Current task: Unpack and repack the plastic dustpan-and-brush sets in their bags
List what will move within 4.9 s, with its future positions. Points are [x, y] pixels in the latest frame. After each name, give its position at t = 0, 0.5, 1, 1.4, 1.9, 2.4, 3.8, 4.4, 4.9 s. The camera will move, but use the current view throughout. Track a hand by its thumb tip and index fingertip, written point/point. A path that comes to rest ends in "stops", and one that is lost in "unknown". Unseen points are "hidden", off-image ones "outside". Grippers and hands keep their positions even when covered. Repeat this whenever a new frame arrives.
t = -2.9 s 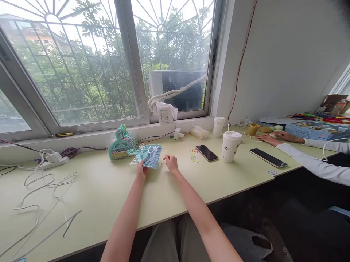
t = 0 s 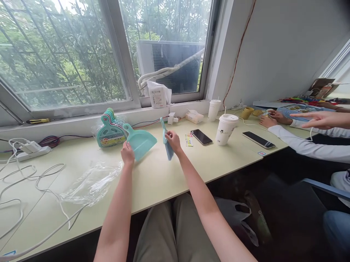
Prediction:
teal plastic dustpan: [140, 143] [148, 153] [148, 153] [168, 150] [166, 150] [166, 150] [140, 143] [144, 144] [147, 142]
teal hand brush with blue bristles: [167, 143] [178, 147] [177, 149] [165, 149] [164, 150] [164, 150] [141, 145] [145, 147] [148, 145]
yellow printed label card: [189, 140] [189, 140] [189, 140] [189, 140] [189, 140] [189, 140] [162, 145] [168, 143] [155, 146]
left hand: [130, 142]/[131, 141] [131, 148]/[132, 148] [135, 150]/[135, 152] [158, 151]/[158, 157] [149, 153]/[154, 152] [150, 151]/[155, 145] [131, 143]/[134, 142] [136, 143]/[138, 143] unknown
right hand: [165, 134]/[165, 136] [173, 141]/[175, 140] [172, 143]/[174, 142] [160, 149]/[161, 148] [159, 150]/[159, 149] [159, 150]/[160, 149] [166, 146]/[163, 145] [175, 139]/[174, 138] [164, 142]/[162, 142]

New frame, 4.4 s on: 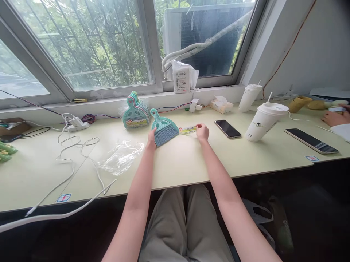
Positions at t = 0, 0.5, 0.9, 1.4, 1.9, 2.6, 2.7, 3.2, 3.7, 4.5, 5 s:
teal plastic dustpan: [164, 129] [167, 127] [170, 126] [175, 128] [173, 132] [173, 133] [173, 133] [172, 134] [173, 134] [181, 128] [184, 124]
teal hand brush with blue bristles: [164, 132] [168, 131] [171, 130] [175, 131] [174, 135] [174, 136] [174, 136] [173, 137] [173, 137] [181, 131] [185, 126]
clear plastic bag: [120, 157] [120, 157] [120, 157] [120, 157] [120, 157] [120, 157] [120, 157] [120, 157] [120, 157] [147, 120] [157, 130]
yellow printed label card: [188, 130] [174, 132] [173, 130] [174, 130] [172, 134] [173, 134] [173, 134] [173, 134] [173, 134] [180, 129] [184, 125]
white charging cable: [71, 148] [71, 148] [71, 148] [71, 148] [66, 156] [73, 140] [73, 139] [82, 139] [75, 141] stops
right hand: [196, 128]/[195, 126] [184, 129]/[182, 129] [182, 127]/[187, 122] [181, 130]/[182, 129] [178, 133]/[180, 132] [179, 134]/[180, 132] [179, 134]/[180, 132] [178, 134]/[179, 132] [179, 134]/[180, 132] [187, 131]/[188, 128] [191, 127]/[191, 124]

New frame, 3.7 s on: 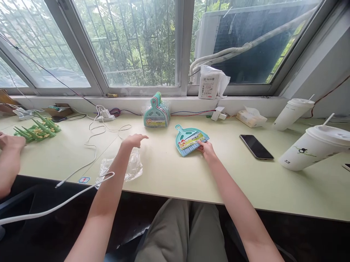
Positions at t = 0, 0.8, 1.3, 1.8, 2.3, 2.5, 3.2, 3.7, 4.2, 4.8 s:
teal plastic dustpan: [190, 140] [200, 135] [205, 131] [192, 142] [186, 139] [186, 136] [191, 129] [192, 129] [195, 129] [195, 128]
teal hand brush with blue bristles: [190, 143] [200, 138] [205, 134] [193, 144] [186, 141] [186, 139] [191, 131] [193, 130] [194, 130] [195, 129]
clear plastic bag: [125, 166] [170, 123] [177, 135] [171, 127] [175, 123] [176, 120] [188, 125] [190, 126] [193, 131] [194, 132]
yellow printed label card: [191, 140] [200, 136] [205, 133] [196, 143] [187, 140] [188, 138] [193, 135] stops
left hand: [138, 147]/[148, 140] [154, 125]/[151, 119] [166, 137]/[169, 135] [169, 133]/[170, 133] [172, 128]/[168, 123] [166, 124]/[161, 123] [187, 136]/[187, 130] [187, 136]/[182, 125] [189, 136]/[190, 132] [189, 139]/[190, 133]
right hand: [197, 141]/[198, 139] [206, 139]/[208, 137] [212, 136]/[212, 133] [203, 142]/[203, 139] [193, 139]/[193, 137] [193, 138]/[194, 137] [198, 135]/[200, 134] [200, 135]/[202, 134] [202, 135]/[204, 133] [209, 133]/[205, 133]

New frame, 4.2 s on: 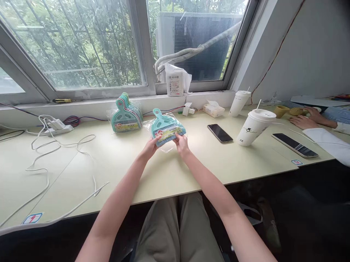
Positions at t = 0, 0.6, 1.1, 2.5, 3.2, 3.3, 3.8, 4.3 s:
teal plastic dustpan: [167, 127] [167, 126] [165, 125] [160, 127] [162, 134] [162, 134] [159, 130] [131, 129]
teal hand brush with blue bristles: [167, 129] [167, 128] [165, 127] [161, 128] [162, 134] [162, 135] [159, 132] [131, 130]
clear plastic bag: [165, 130] [166, 130] [165, 130] [159, 129] [161, 135] [161, 136] [159, 133] [131, 131]
yellow printed label card: [169, 134] [168, 134] [166, 133] [162, 134] [163, 140] [162, 140] [160, 138] [132, 137]
left hand: [162, 135]/[163, 131] [163, 138]/[163, 133] [160, 137]/[161, 131] [153, 137]/[152, 131] [157, 143]/[158, 139] [156, 142]/[158, 138] [153, 141]/[149, 135] [123, 139]/[121, 137]
right hand: [175, 132]/[176, 130] [181, 129]/[178, 130] [179, 128]/[176, 128] [176, 132]/[175, 133] [174, 134]/[174, 133] [174, 135]/[176, 129] [170, 137]/[174, 129] [147, 135]/[146, 133]

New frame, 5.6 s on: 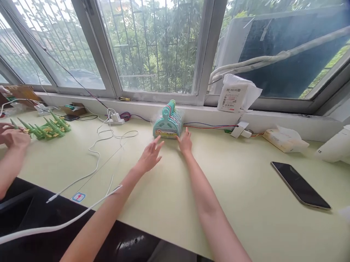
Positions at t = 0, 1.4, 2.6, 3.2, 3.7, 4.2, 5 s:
white charging cable: [105, 140] [125, 158] [139, 153] stops
black smartphone: [300, 185] [300, 185] [239, 161] [232, 166] [231, 168] [231, 167] [234, 164]
left hand: [162, 155]/[163, 144] [165, 210]/[167, 207] [210, 170]/[207, 174] [213, 175]/[209, 178] [211, 176]/[205, 180] [208, 175]/[205, 183] [212, 173]/[207, 166]
right hand: [178, 135]/[188, 127] [198, 150]/[195, 143] [234, 153]/[235, 157] [234, 156]/[231, 159] [233, 156]/[230, 161] [228, 157]/[237, 166] unknown

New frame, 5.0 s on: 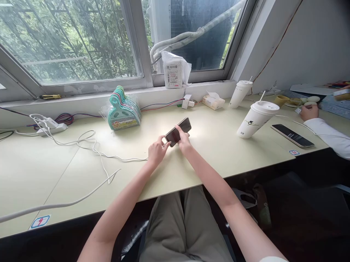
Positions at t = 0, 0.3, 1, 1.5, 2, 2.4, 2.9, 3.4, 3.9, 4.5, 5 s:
teal plastic dustpan: [122, 116] [122, 116] [122, 116] [122, 116] [122, 116] [118, 117] [163, 124] [159, 127] [163, 128] [170, 129] [179, 124]
teal hand brush with blue bristles: [122, 118] [122, 118] [122, 118] [122, 118] [122, 118] [118, 119] [163, 126] [159, 129] [163, 129] [170, 131] [179, 125]
clear plastic bag: [121, 119] [121, 119] [121, 119] [121, 119] [121, 119] [117, 119] [163, 126] [159, 132] [160, 129] [169, 132] hidden
yellow printed label card: [124, 123] [124, 123] [124, 123] [124, 123] [124, 123] [120, 125] [166, 133] [161, 138] [168, 133] [176, 133] [183, 129]
white charging cable: [101, 154] [102, 153] [102, 138] stops
black smartphone: [182, 130] [182, 129] [169, 119] [177, 113] [180, 114] stops
left hand: [169, 142]/[165, 138] [170, 143]/[164, 136] [162, 144]/[165, 142] [160, 141]/[163, 141] [125, 137]/[127, 135] [118, 136]/[121, 132] [147, 125]/[151, 123] [149, 130]/[154, 129] [155, 131]/[159, 130] [158, 131]/[164, 133] unknown

